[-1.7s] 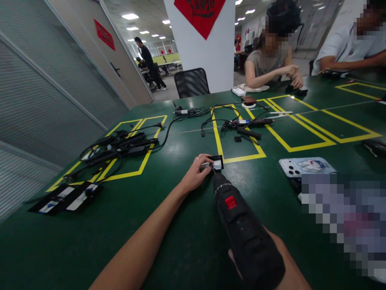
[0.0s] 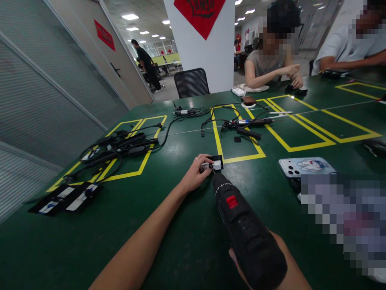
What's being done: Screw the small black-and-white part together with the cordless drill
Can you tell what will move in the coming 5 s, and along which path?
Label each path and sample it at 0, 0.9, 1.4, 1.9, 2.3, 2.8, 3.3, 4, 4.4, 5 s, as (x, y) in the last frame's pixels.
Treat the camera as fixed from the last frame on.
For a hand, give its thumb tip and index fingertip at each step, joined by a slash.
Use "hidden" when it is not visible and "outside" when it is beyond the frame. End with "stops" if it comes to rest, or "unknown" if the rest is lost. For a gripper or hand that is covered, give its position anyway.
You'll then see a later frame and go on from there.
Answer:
right hand: (239, 244)/(234, 208) (240, 245)/(235, 203) (242, 245)/(237, 212) (243, 248)/(238, 219) (242, 248)/(238, 218) (241, 246)/(238, 224) (238, 243)/(236, 200) stops

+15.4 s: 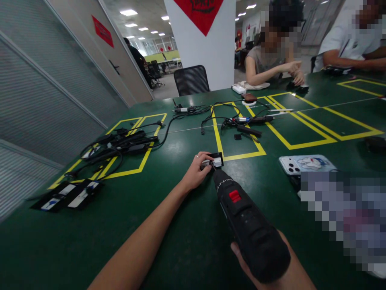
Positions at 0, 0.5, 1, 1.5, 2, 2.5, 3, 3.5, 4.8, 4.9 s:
right hand: (243, 237)/(235, 200) (244, 237)/(235, 204) (243, 236)/(234, 204) (242, 237)/(235, 205) (244, 236)/(234, 206) (243, 236)/(233, 211) (244, 236)/(236, 205) stops

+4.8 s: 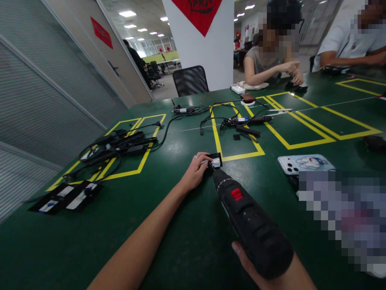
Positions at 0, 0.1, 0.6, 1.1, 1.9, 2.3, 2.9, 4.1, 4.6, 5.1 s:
black cordless drill with red switch: (252, 220) (253, 220) (255, 217) (250, 220) (249, 223) (247, 224) (248, 223) (256, 224) (259, 225) (256, 224)
right hand: (242, 236)/(233, 207) (242, 236)/(233, 207) (243, 237)/(237, 221) (240, 238)/(241, 199) (241, 248)/(243, 192) (235, 244)/(243, 194) (241, 241)/(237, 207) (241, 234)/(235, 214) (252, 250)/(241, 210) (250, 247)/(243, 205)

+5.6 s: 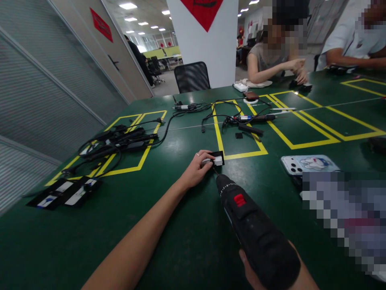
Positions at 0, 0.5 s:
right hand: (250, 248)/(243, 230) (252, 240)/(251, 195)

